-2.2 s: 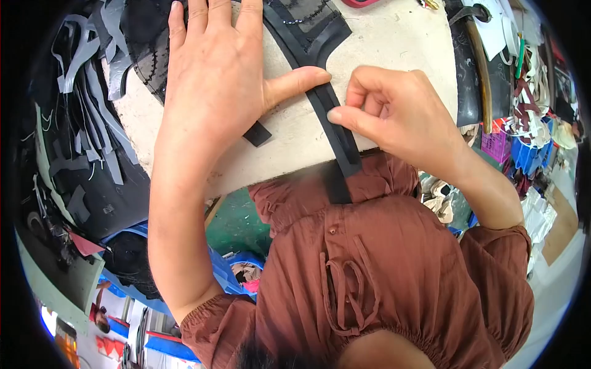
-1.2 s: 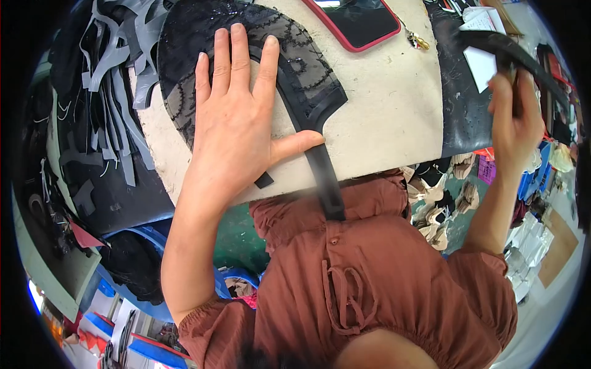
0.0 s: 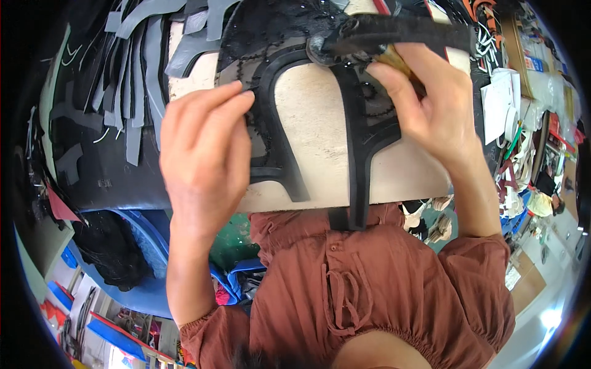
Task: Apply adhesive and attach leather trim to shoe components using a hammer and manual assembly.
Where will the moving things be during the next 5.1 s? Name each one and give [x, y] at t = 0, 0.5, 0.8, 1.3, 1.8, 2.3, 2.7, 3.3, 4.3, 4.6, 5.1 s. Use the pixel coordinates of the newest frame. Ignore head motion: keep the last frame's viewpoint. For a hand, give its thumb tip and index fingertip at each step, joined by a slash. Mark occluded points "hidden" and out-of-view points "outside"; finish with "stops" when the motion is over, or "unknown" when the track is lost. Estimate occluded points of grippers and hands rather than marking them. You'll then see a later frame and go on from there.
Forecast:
black lace shoe upper with attached trim: [282, 32] [282, 32] [282, 32] [282, 32] [282, 32] [298, 31] [320, 110] hidden hidden hidden hidden
wooden-handled hammer: [392, 42] [316, 67] [312, 117] [324, 185] [354, 191] [501, 118] [509, 122] stops
black lace shoe upper: hidden hidden hidden hidden hidden hidden hidden hidden [319, 80] [310, 76] [289, 72]
left hand: [230, 122]/[243, 96] [226, 141]/[220, 87] [220, 139]/[219, 79] [246, 144]/[224, 75] [216, 132]/[224, 80] [247, 61]/[218, 38] [223, 159]/[215, 151] unknown
right hand: [387, 67]/[388, 46] [339, 88]/[325, 71] [343, 123]/[318, 102] [356, 172]/[310, 134] [367, 187]/[347, 156] [513, 127]/[522, 117] [394, 76]/[395, 22] unknown

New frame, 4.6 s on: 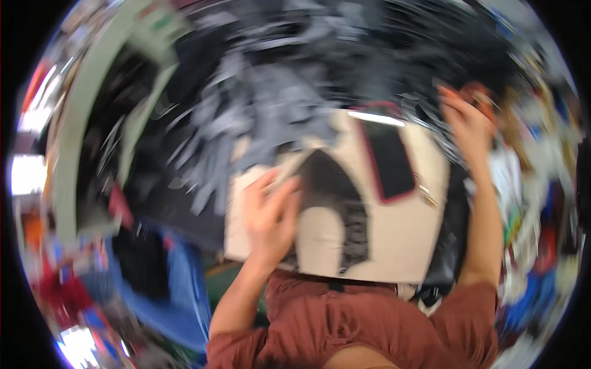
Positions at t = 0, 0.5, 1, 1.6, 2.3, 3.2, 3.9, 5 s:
black leather trim strip: hidden hidden [423, 188] [412, 217] [405, 234] [400, 244] [391, 260] [343, 220]
left hand: [293, 195]/[294, 180] [385, 185]/[382, 175] [402, 168]/[405, 159] [399, 224]/[408, 206] [389, 238]/[406, 210] [377, 252]/[383, 224] [363, 269]/[365, 247] [246, 224]/[250, 209]
right hand: [447, 108]/[444, 98] [484, 101]/[482, 89] [435, 204]/[430, 197] [423, 229]/[428, 220] [419, 248]/[423, 239] [404, 260]/[409, 252] [398, 270]/[391, 268] [481, 258]/[476, 256]

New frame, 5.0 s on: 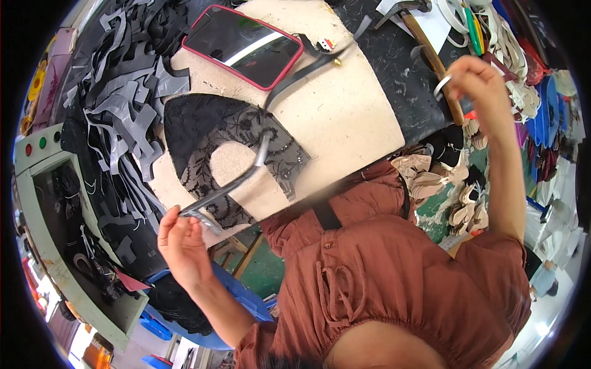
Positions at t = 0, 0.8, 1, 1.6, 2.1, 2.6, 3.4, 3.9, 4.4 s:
black leather trim strip: [264, 143] [208, 186] [193, 154] [223, 160] [237, 145] [252, 136] [218, 161] [218, 157] [193, 178]
left hand: [178, 221]/[174, 205] [135, 225]/[125, 199] [114, 227]/[113, 196] [232, 172]/[237, 167] [256, 172]/[245, 166] [147, 155]/[163, 138] [57, 165]/[85, 110] [178, 209]/[163, 181] [183, 195]/[161, 168]
right hand: [454, 74]/[446, 76] [238, 177]/[229, 171] [219, 186]/[195, 167] [275, 164]/[259, 153] [301, 178]/[277, 158] [463, 116]/[451, 124] [256, 199]/[257, 188] [240, 178]/[253, 169] [249, 163]/[196, 166]

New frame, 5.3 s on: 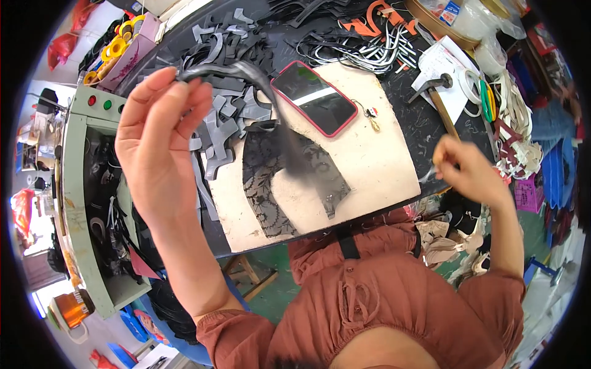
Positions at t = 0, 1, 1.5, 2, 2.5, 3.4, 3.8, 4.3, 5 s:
black lace shoe upper: [275, 150] [275, 150] [275, 150] [275, 150] [275, 150] [274, 156] [274, 167] [272, 173] [274, 181]
black leather trim strip: [259, 81] [244, 82] [269, 94] [259, 92] [172, 64] [293, 172] [286, 190] [287, 189] [295, 192]
smartphone in red case: [314, 99] [314, 91] [330, 109] stops
left hand: [171, 93]/[172, 74] [155, 98]/[159, 74] [218, 130]/[213, 113] [241, 153]/[238, 138] [145, 78]/[138, 67] [273, 213]/[275, 200] [273, 212]/[275, 200] [284, 232]/[281, 225] [298, 232]/[293, 221]
right hand: [443, 164]/[444, 164] [330, 115]/[326, 72] [254, 116]/[257, 113] [260, 74]/[255, 80] [190, 61]/[209, 92] [300, 208]/[305, 206] [292, 215]/[305, 218] [297, 212]/[306, 210] [316, 216]/[322, 208]

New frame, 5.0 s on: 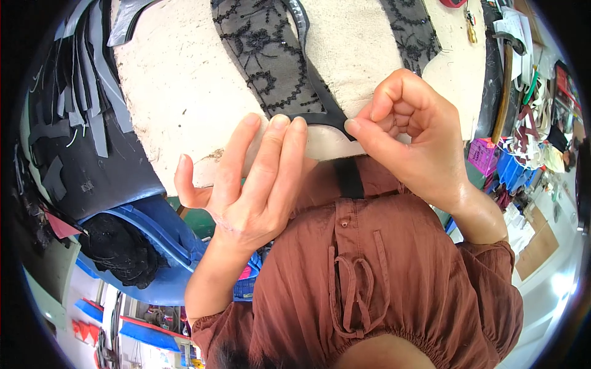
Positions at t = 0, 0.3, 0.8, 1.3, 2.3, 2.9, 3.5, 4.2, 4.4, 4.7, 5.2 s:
black lace shoe upper: [263, 42] [258, 41] [256, 44] [256, 44] [261, 34] [254, 38] [272, 9] outside outside outside outside
black leather trim strip: [311, 72] [309, 72] [306, 71] [306, 71] [305, 97] [297, 81] [297, 44] [320, 31] [337, 32] [330, 48] [374, 45]
left hand: [301, 152]/[296, 130] [323, 160]/[301, 122] [336, 162]/[316, 119] [333, 155]/[323, 115] [312, 150]/[291, 143] [323, 149]/[306, 123] [290, 138]/[297, 95] [282, 116]/[289, 59] [278, 112]/[287, 54] [283, 107]/[286, 54] [273, 101]/[286, 56]
right hand: [352, 130]/[376, 120] [351, 128]/[374, 127] [349, 127]/[366, 125] [349, 120]/[366, 117] [323, 77]/[323, 60] [301, 61]/[327, 42] [315, 37]/[321, 17] [376, 49]/[354, 11] [409, 51]/[390, 9] [408, 86]/[387, 44] [458, 101]/[427, 38]

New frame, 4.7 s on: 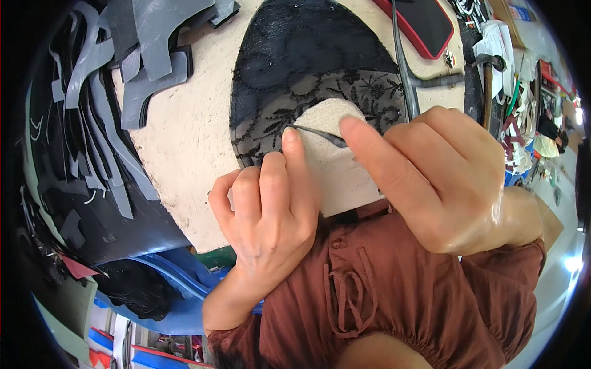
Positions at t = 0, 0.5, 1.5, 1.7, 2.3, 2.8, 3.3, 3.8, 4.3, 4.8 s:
black lace shoe upper: [312, 69] [315, 65] [303, 64] [301, 64] [308, 61] [315, 59] [319, 58] [322, 59] stops
black leather trim strip: [323, 135] [359, 126] [328, 105] [324, 96] [334, 94] [352, 99] [357, 105] [362, 111] [364, 116] [372, 133]
left hand: [288, 178]/[286, 137] [279, 174]/[286, 137] [279, 172]/[283, 133] [277, 170]/[285, 128] [281, 145]/[302, 100] [282, 143]/[321, 94] [296, 140]/[321, 92] [305, 132]/[332, 91] [319, 141]/[354, 101] [314, 140]/[346, 100]
right hand: [386, 164]/[369, 141] [427, 172]/[404, 114] [358, 104]/[361, 107] [349, 88]/[357, 97] [357, 92]/[359, 95] [380, 123]/[387, 131] [374, 127]/[378, 132] [375, 133]/[384, 130] [373, 132]/[382, 131] [392, 222]/[396, 161]

